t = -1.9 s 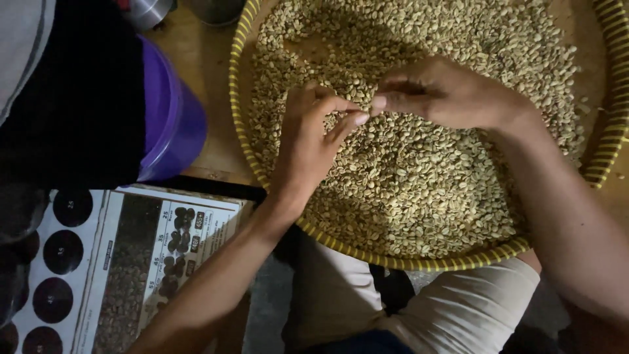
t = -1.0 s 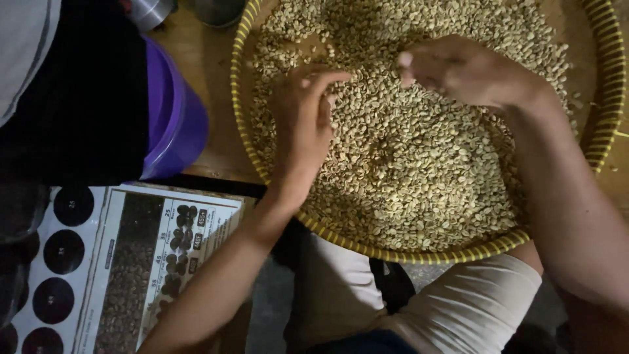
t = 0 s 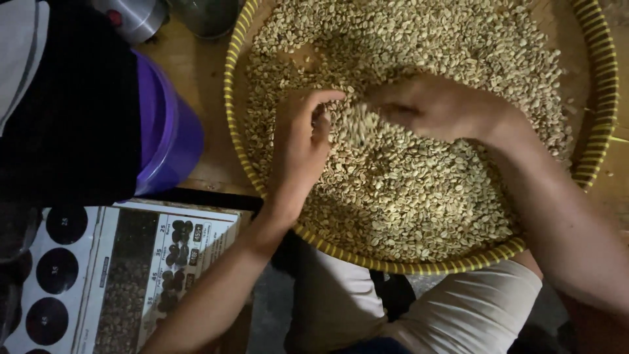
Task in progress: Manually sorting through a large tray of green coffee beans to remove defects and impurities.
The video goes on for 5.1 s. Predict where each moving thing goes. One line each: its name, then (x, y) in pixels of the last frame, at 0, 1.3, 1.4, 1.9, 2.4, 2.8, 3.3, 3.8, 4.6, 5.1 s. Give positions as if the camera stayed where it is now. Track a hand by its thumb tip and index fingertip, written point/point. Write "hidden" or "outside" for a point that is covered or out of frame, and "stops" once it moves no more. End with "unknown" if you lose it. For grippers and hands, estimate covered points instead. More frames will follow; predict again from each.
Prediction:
green coffee bean: hidden (361, 157) (360, 157) (369, 119) (365, 116) hidden hidden hidden hidden hidden
left hand: (326, 117)/(344, 95) (356, 163)/(357, 153) (355, 163)/(356, 155) (362, 129)/(360, 115) (370, 122)/(352, 105) (384, 160)/(382, 160) (336, 114)/(339, 97) (332, 128)/(343, 118) (328, 107)/(325, 83) (427, 171)/(416, 107)
right hand: (385, 114)/(362, 105) (396, 116)/(387, 111) (394, 116)/(385, 112) (384, 112)/(378, 124) (378, 118)/(374, 126) (405, 46)/(431, 85) (409, 60)/(389, 74) (387, 113)/(383, 111) (379, 118)/(380, 119) outside/(466, 32)

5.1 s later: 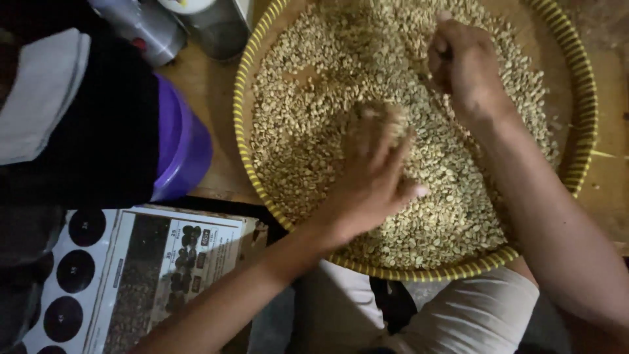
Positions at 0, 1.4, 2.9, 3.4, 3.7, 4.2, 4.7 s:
left hand: (421, 186)/(409, 127) (352, 111)/(346, 101) (356, 128)/(362, 117) (370, 139)/(370, 123) (370, 139)/(370, 118) (337, 97)/(358, 85) (342, 103)/(355, 101)
right hand: (448, 16)/(450, 62) (393, 109)/(380, 105) (394, 153)/(379, 147) (411, 105)/(392, 106) (411, 91)/(407, 111) (404, 107)/(383, 118) (416, 94)/(385, 87)

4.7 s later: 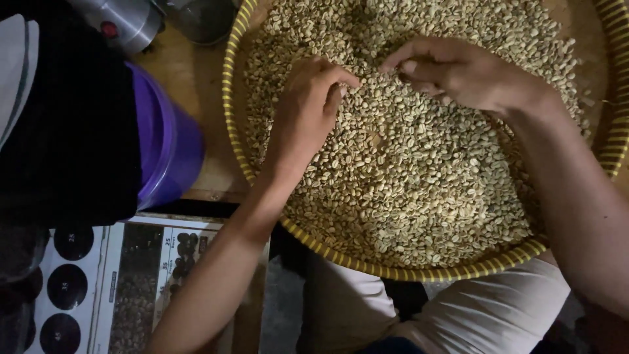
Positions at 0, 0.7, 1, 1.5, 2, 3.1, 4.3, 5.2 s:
left hand: (335, 89)/(350, 86) (338, 97)/(349, 89) (361, 114)/(364, 107) (334, 97)/(349, 90) (336, 92)/(347, 84) (358, 114)/(366, 114) (375, 108)/(392, 102) (444, 101)/(425, 33)
right hand: (419, 73)/(383, 68) (399, 96)/(380, 99) (401, 99)/(389, 104) (393, 90)/(387, 90) (406, 95)/(394, 92) (417, 90)/(400, 95) (465, 122)/(457, 106) (540, 125)/(546, 102)

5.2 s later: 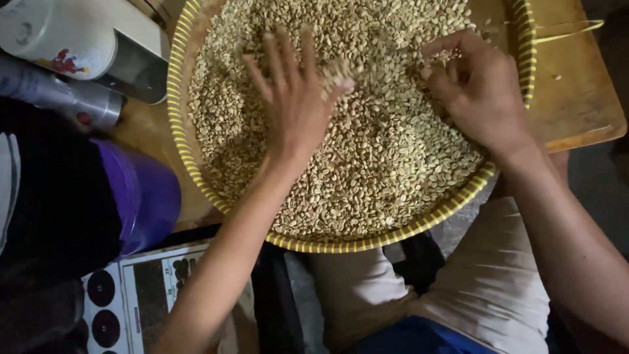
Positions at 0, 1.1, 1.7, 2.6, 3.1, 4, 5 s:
green coffee bean: hidden hidden hidden hidden (364, 156) (364, 151) (391, 134)
left hand: (351, 81)/(306, 28) (356, 100)/(325, 62) (373, 180)/(369, 166) (371, 179)/(368, 159) (362, 151)/(358, 144) (362, 148)/(361, 146) (385, 130)/(378, 120)
right hand: (434, 75)/(430, 53) (434, 75)/(437, 63) (424, 89)/(425, 84) (420, 93)/(420, 87) (417, 94)/(415, 88) (401, 113)/(397, 106) (407, 140)/(406, 138)

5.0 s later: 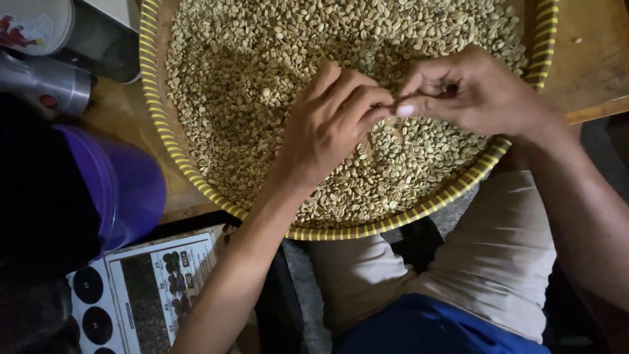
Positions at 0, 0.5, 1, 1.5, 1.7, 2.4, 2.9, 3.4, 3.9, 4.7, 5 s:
green coffee bean: hidden hidden hidden hidden (369, 146) (367, 141) (358, 77) hidden hidden hidden hidden
left hand: (389, 102)/(381, 90) (381, 124)/(369, 96) (365, 125)/(358, 118) (365, 142)/(359, 129) (364, 152)/(364, 136) (361, 137)/(360, 129) (347, 80)/(338, 81) (361, 49)/(357, 5) outside outside outside
right hand: (413, 113)/(412, 110) (448, 50)/(452, 80) (457, 38)/(455, 78) (419, 56)/(444, 83) (413, 59)/(440, 85) (427, 31)/(412, 52) (375, 62)/(364, 76) (434, 8)/(429, 20) outside outside outside

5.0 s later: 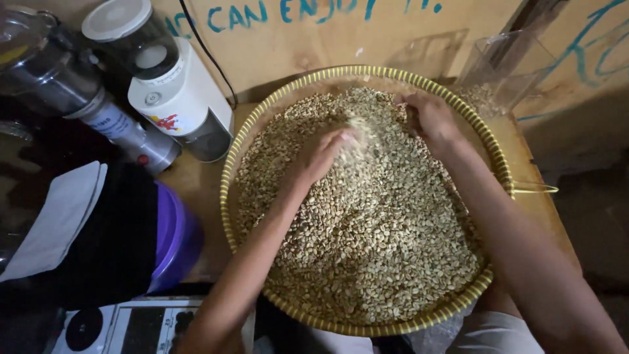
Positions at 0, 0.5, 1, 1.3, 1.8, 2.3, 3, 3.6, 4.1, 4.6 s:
left hand: (352, 132)/(360, 131) (337, 140)/(347, 136) (343, 165)/(347, 165) (348, 185)/(348, 178) (349, 179)/(349, 175) (348, 160)/(353, 168) (338, 160)/(339, 165) (338, 161)/(340, 162) (332, 153)/(352, 155) (368, 206)/(366, 184)
right hand: (409, 94)/(399, 100) (388, 118)/(379, 123) (365, 166)/(363, 162) (362, 194)/(356, 182) (360, 182)/(354, 171) (392, 121)/(389, 138) (375, 151)/(356, 142) (375, 135)/(363, 139) (378, 135)/(365, 137) (365, 164)/(361, 168)

